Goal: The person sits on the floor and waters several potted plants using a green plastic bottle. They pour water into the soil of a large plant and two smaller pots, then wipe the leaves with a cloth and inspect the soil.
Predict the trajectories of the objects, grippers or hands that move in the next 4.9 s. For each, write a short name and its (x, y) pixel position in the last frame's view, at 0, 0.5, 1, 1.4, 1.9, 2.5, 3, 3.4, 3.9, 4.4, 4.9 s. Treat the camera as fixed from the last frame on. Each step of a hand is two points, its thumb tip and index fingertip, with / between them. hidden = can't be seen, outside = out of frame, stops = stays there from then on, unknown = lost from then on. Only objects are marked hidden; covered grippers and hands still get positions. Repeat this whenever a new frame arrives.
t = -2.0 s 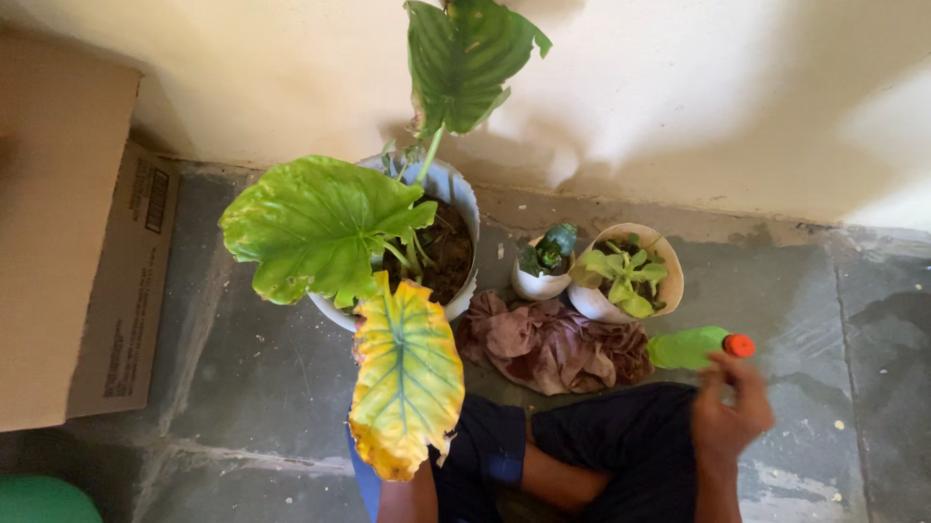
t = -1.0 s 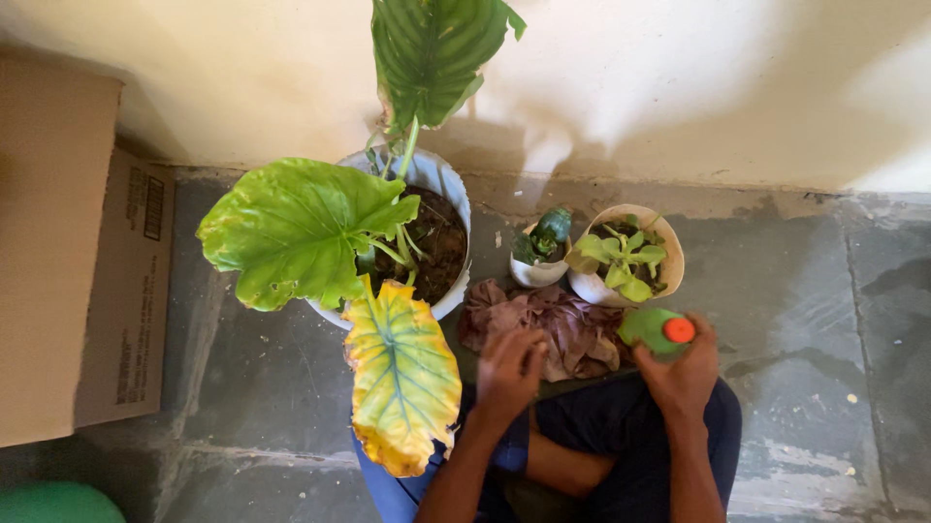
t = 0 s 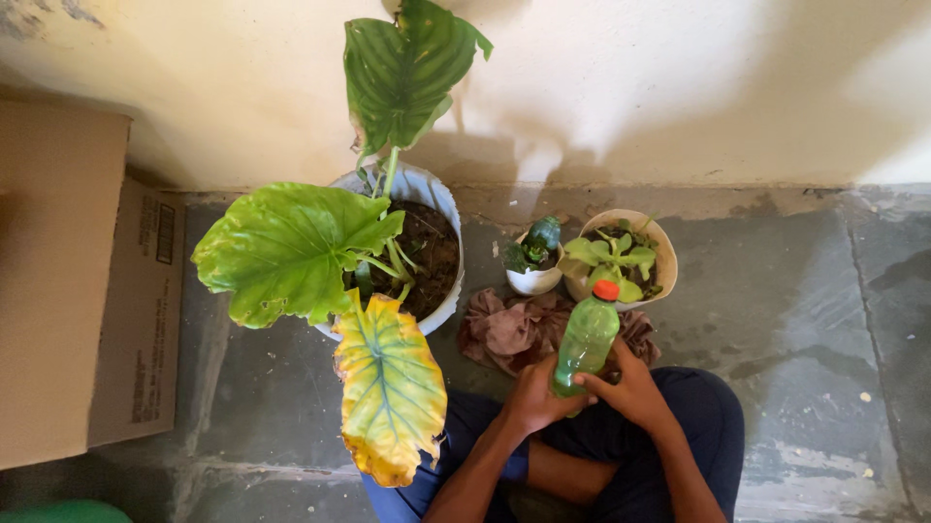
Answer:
green plastic bottle with orange cap: (588, 340) (594, 356) (596, 360) (598, 360) (621, 354) (666, 349) (661, 349) (641, 363) (595, 330) (589, 335) (658, 341)
left hand: (593, 403)/(580, 366) (585, 398)/(575, 378) (580, 390)/(564, 386) (581, 390)/(565, 388) (582, 387)/(570, 378) (578, 375)/(570, 366) (576, 374)/(570, 368) (573, 372)/(569, 364) (560, 357)/(559, 352) stops
right hand: (579, 379)/(595, 333) (598, 381)/(589, 348) (607, 383)/(588, 356) (606, 382)/(588, 354) (638, 375)/(612, 343) (709, 350)/(629, 337) (700, 350)/(623, 337) (673, 367)/(607, 344) (622, 325)/(574, 321) (613, 339)/(579, 327) (640, 368)/(657, 323)

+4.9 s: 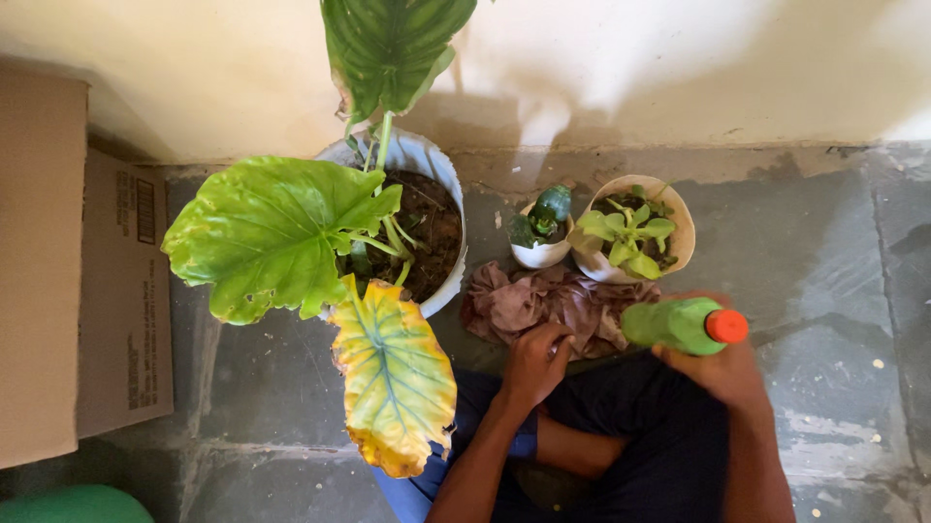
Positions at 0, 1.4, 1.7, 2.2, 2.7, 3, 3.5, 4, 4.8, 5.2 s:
green plastic bottle with orange cap: (681, 325) (732, 301) (735, 306) stops
left hand: (571, 339)/(570, 334) (573, 340)/(571, 329) (574, 339)/(571, 329) (569, 335)/(565, 323) (564, 327)/(555, 306) (565, 328)/(557, 307) (568, 329)/(561, 311) (557, 318)/(548, 300) (568, 276)/(560, 233) (570, 280)/(562, 236)
right hand: (659, 352)/(678, 305) (715, 318)/(760, 290) (720, 324)/(758, 299) (707, 345)/(725, 343) (657, 297)/(660, 260) (648, 295)/(651, 257) (641, 293)/(647, 256) (636, 294)/(643, 250) (634, 292)/(643, 260) (653, 285)/(663, 252)

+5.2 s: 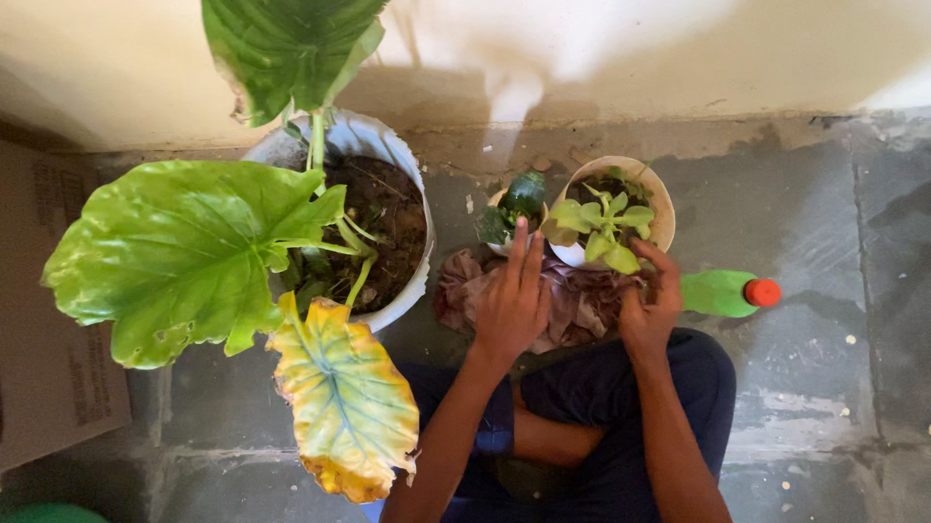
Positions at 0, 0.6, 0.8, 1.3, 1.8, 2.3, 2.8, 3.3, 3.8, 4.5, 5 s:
left hand: (543, 279)/(534, 233) (491, 338)/(486, 292) (488, 347)/(481, 309) unknown
right hand: (631, 281)/(641, 248) (515, 296)/(515, 239) (505, 287)/(501, 244) (375, 299)/(345, 255) (363, 294)/(347, 258) (362, 303)/(353, 275) (356, 297)/(346, 272) (350, 303)/(325, 258) (352, 300)/(324, 245) (347, 303)/(314, 252) (371, 291)/(355, 241)

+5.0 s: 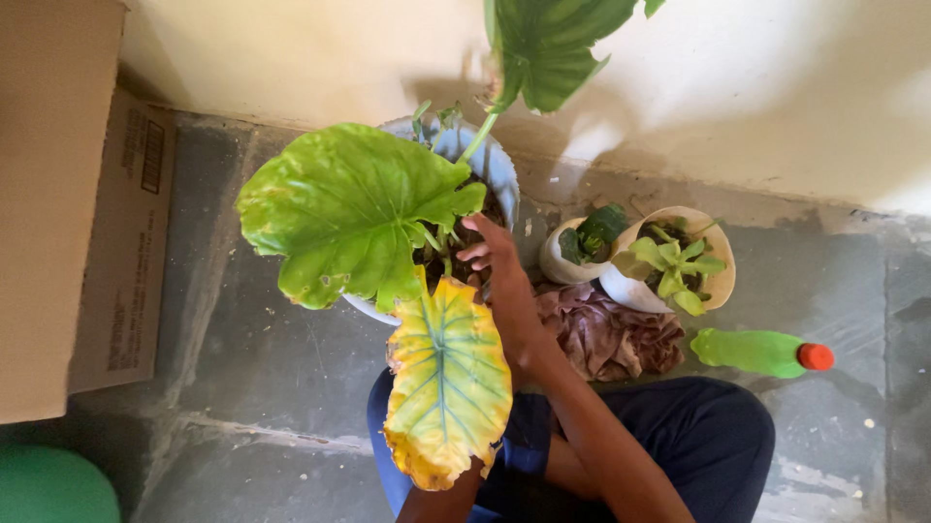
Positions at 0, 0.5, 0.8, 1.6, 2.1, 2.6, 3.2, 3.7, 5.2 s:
right hand: (469, 273)/(468, 222) (491, 243)/(435, 195) (508, 251)/(456, 190) (509, 255)/(463, 184) (510, 258)/(480, 186) (505, 274)/(496, 253) (602, 336)/(601, 316) (599, 358)/(589, 312) (668, 318)/(680, 315)

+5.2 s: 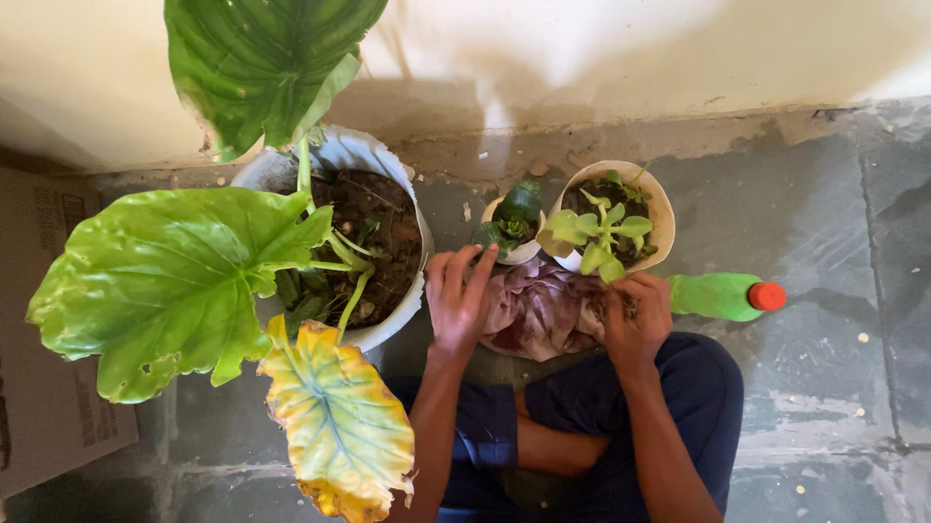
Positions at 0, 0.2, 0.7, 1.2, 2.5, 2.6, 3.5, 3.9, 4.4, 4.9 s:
left hand: (479, 278)/(490, 249) (482, 276)/(492, 250) (490, 265)/(494, 249) (544, 293)/(548, 266) (551, 302)/(549, 261) (550, 302)/(549, 259) (544, 290)/(534, 245) (561, 303)/(556, 249) (559, 295)/(561, 255) (551, 297)/(547, 254)
right hand: (613, 288)/(621, 284) (613, 289)/(623, 288) (599, 282)/(617, 254) (616, 282)/(622, 262) (602, 278)/(643, 233) (601, 279)/(644, 232) (630, 285)/(651, 248) (599, 286)/(625, 247) (597, 287)/(625, 250) (688, 307)/(745, 296)

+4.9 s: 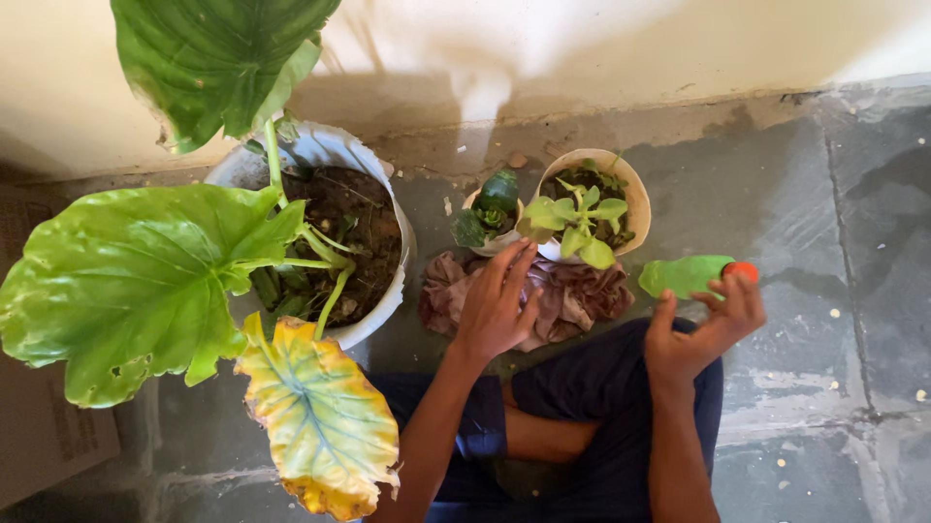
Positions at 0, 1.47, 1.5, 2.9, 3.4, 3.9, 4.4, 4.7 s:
green plastic bottle with orange cap: (692, 278) (680, 286) (679, 286) (669, 290) (666, 289) (662, 289) stops
left hand: (537, 289)/(531, 245) (534, 315)/(531, 280) (534, 316)/(533, 281) (536, 313)/(540, 287) (538, 313)/(542, 286) (537, 313)/(541, 288) (529, 313)/(539, 286) (530, 315)/(538, 285)
right hand: (673, 293)/(727, 278) (682, 283)/(719, 271) (679, 284)/(716, 273) (680, 279)/(703, 273) (675, 278)/(704, 271) (667, 281)/(693, 287) (657, 284)/(681, 284) (656, 287)/(678, 292)

